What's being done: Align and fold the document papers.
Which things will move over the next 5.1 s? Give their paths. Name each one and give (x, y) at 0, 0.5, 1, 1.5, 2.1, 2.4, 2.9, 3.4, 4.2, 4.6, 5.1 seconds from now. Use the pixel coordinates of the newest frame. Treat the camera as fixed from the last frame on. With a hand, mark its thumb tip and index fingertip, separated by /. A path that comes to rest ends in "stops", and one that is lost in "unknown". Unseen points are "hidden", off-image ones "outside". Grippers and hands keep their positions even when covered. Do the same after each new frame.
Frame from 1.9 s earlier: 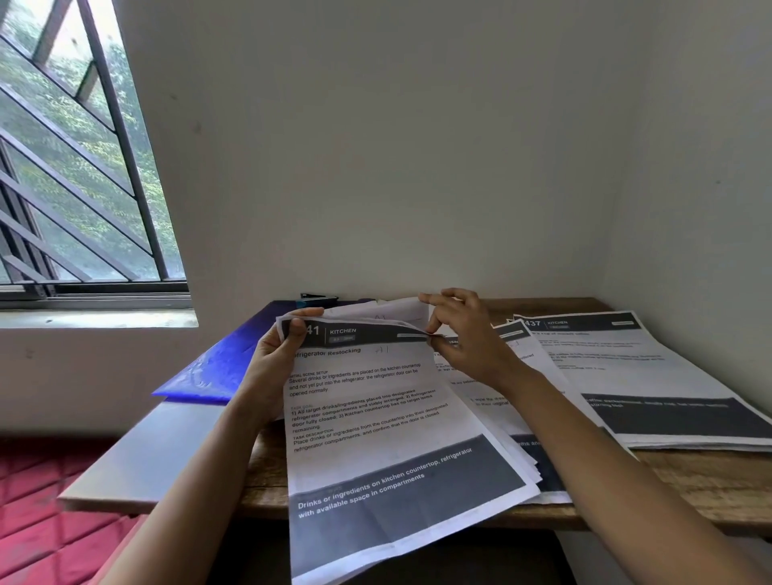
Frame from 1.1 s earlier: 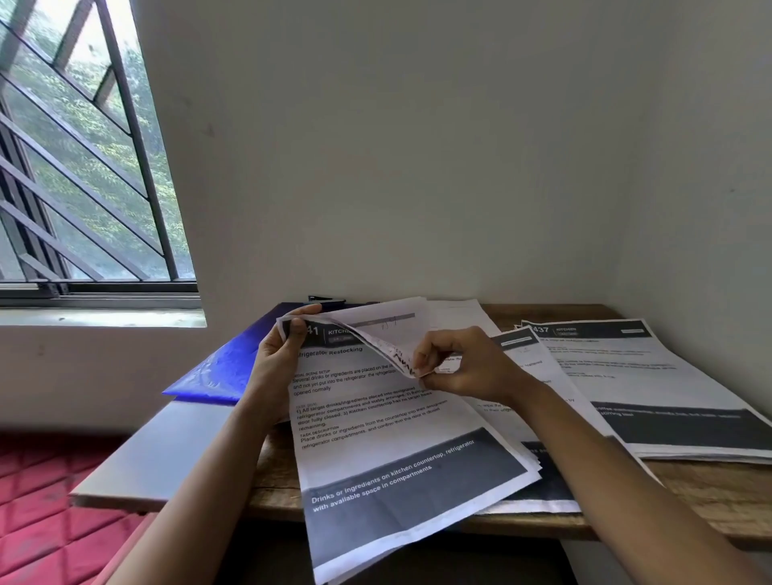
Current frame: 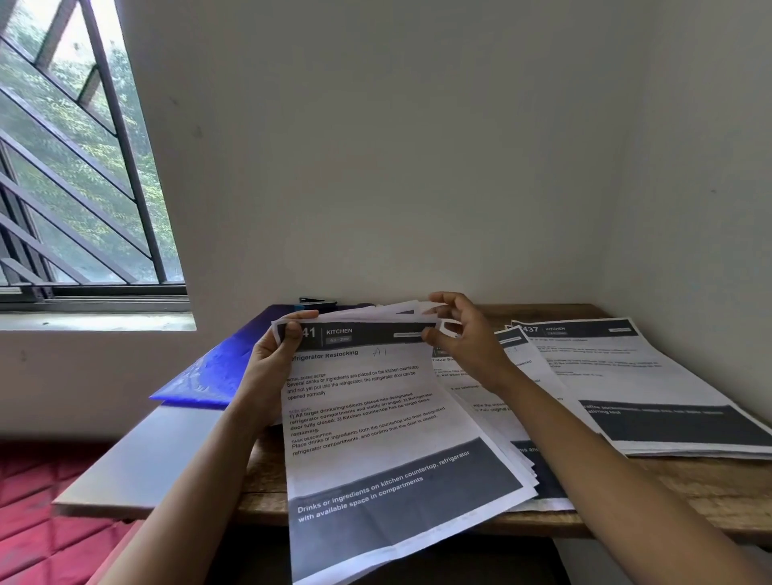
stack of printed sheets headed 2641 Kitchen: (382, 434) (381, 430) (380, 429) (382, 432) (394, 440) (392, 442) (384, 443) (382, 432) (385, 432) (371, 389) (378, 287)
left hand: (305, 319)/(317, 315) (294, 320)/(309, 311) (290, 320)/(304, 309) (287, 322)/(303, 311) (293, 324)/(306, 321) (295, 323)/(321, 323) (294, 320)/(315, 321) (281, 324)/(298, 322) (287, 326)/(308, 323) (270, 268)/(285, 272) (314, 158)/(326, 148)
right hand: (422, 332)/(428, 301) (406, 384)/(400, 369) (421, 330)/(418, 313) (424, 334)/(416, 326) (425, 340)/(422, 352) (402, 326)/(404, 293) (396, 319)/(389, 317) (412, 324)/(408, 300) (412, 317)/(413, 307) (409, 320)/(398, 316) (443, 255)/(437, 251)

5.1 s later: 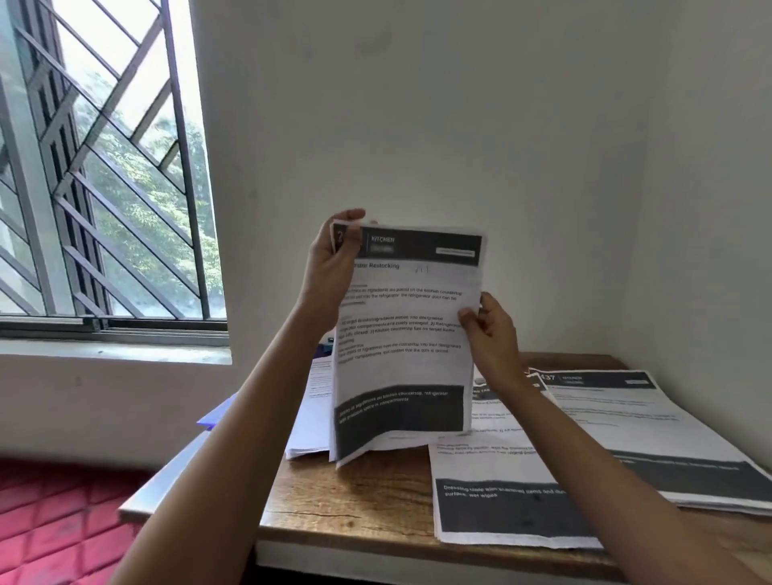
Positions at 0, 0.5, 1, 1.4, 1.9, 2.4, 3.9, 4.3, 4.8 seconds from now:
stack of printed sheets headed 2641 Kitchen: (405, 332) (398, 322) (399, 322) (413, 335) (421, 337) (432, 343) (432, 446) (436, 459) (436, 456)
left hand: (358, 226)/(367, 219) (355, 268)/(365, 265) (362, 309)/(370, 305) (366, 358)/(372, 356) (380, 382)/(379, 402) (378, 386)/(373, 414) (391, 405)/(391, 405) (379, 344)/(391, 349) (376, 360)/(393, 354)
right hand: (462, 306)/(457, 302) (455, 318)/(446, 311) (452, 334)/(444, 323) (464, 341)/(455, 333) (471, 348)/(461, 338) (479, 356)/(470, 345) (485, 367)/(478, 362) (477, 370)/(467, 368) (450, 346)/(450, 324)

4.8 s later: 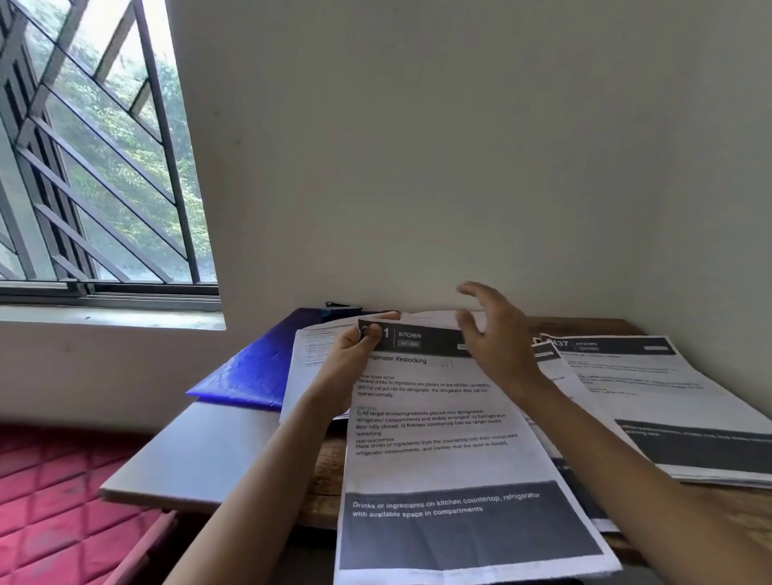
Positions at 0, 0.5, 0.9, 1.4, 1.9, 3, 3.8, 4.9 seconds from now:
left hand: (379, 326)/(397, 320) (367, 318)/(393, 328) (359, 316)/(395, 332) (359, 319)/(394, 336) (366, 316)/(394, 326) (376, 322)/(402, 339) (387, 325)/(406, 338) (376, 323)/(397, 339)
right hand: (460, 310)/(461, 287) (388, 347)/(389, 310) (389, 346)/(392, 309) (393, 345)/(396, 325) (405, 338)/(403, 335) (404, 338)/(402, 316) (407, 334)/(404, 315) (413, 335)/(410, 328)

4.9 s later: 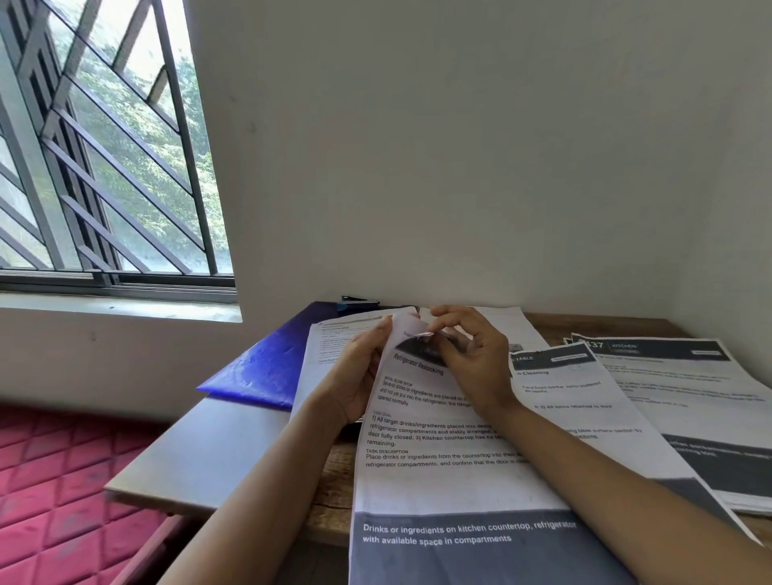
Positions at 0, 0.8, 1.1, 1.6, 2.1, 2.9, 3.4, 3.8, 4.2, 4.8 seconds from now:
left hand: (393, 321)/(416, 338) (414, 330)/(430, 333) (414, 330)/(430, 326) (419, 335)/(430, 324) (420, 333)/(433, 324) (394, 330)/(396, 323) (395, 333)/(393, 322) (394, 331)/(390, 331) (403, 328)/(397, 336) (402, 333)/(403, 337)
right hand: (432, 334)/(430, 327) (432, 334)/(434, 326) (431, 336)/(435, 325) (431, 334)/(432, 324) (430, 334)/(432, 323) (430, 341)/(428, 338) (435, 344)/(428, 339) (422, 345)/(423, 340) (416, 335)/(419, 327) (412, 325)/(411, 318)

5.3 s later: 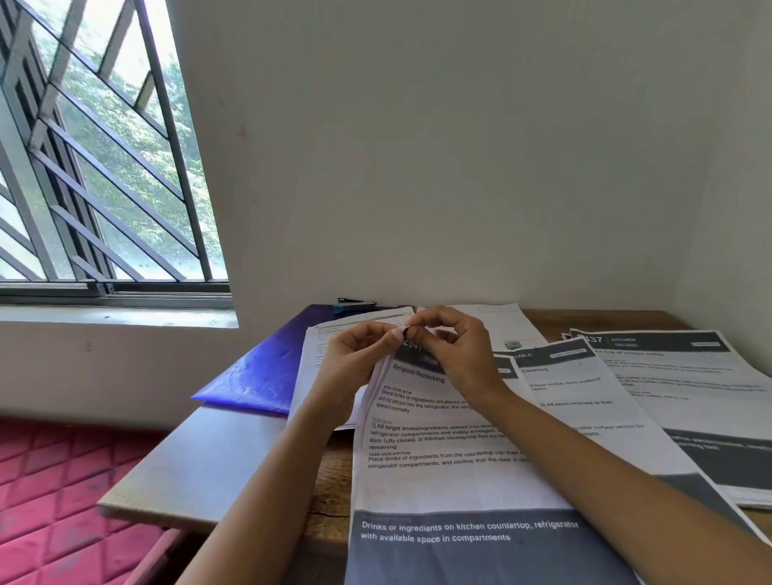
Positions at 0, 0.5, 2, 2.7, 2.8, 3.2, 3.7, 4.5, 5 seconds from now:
stack of printed sheets headed 2641 Kitchen: (467, 447) (467, 446) (470, 452) (469, 455) (468, 455) (469, 455) (466, 449) (450, 441) (455, 438)
left hand: (399, 332)/(405, 336) (396, 331)/(407, 329) (399, 331)/(394, 323) (400, 338)/(397, 324) (401, 338)/(397, 325) (400, 334)/(393, 327) (381, 327)/(377, 320) (369, 323)/(375, 315) (359, 323)/(370, 320)
right hand: (405, 327)/(406, 325) (408, 323)/(409, 317) (404, 326)/(407, 322) (398, 328)/(412, 313) (398, 329)/(412, 314) (395, 328)/(406, 316) (400, 334)/(401, 321) (380, 329)/(380, 317) (372, 326)/(372, 314)

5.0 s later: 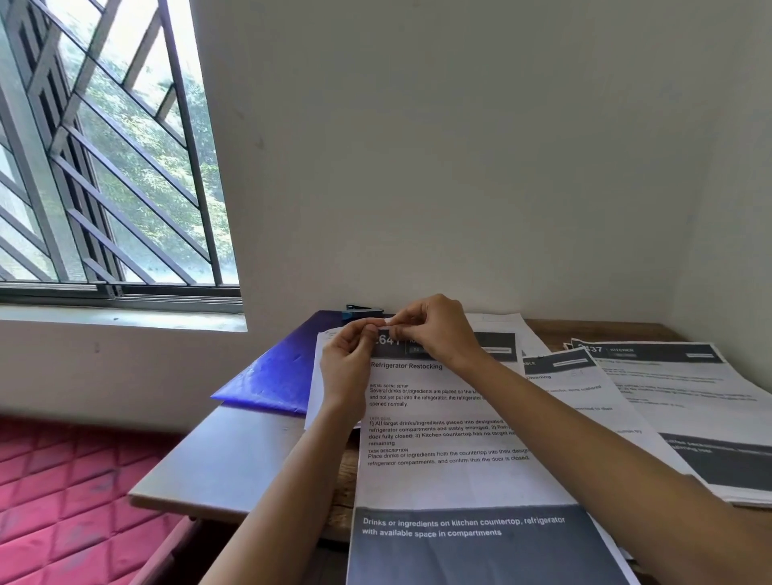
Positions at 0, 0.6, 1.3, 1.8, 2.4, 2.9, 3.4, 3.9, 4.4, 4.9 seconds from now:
stack of printed sheets headed 2641 Kitchen: (464, 439) (448, 436) (448, 426) (443, 351) (410, 291) (407, 300) (330, 345) (275, 421) (282, 428) (261, 431)
left hand: (375, 328)/(384, 326) (362, 328)/(369, 324) (351, 328)/(357, 323) (388, 335)/(399, 336) (358, 285)/(366, 281) (360, 329)/(365, 325) (252, 336)/(261, 347) (193, 410)/(201, 397) (215, 392)/(210, 390) (358, 360)/(355, 351)
right hand: (387, 332)/(387, 320) (459, 334)/(460, 328) (495, 349)/(476, 368) (499, 317)/(486, 313) (474, 310)/(458, 301) (470, 336)/(457, 328) (394, 371)/(378, 368) (337, 430)/(343, 418) (385, 378)/(390, 387) (427, 368)/(455, 378)

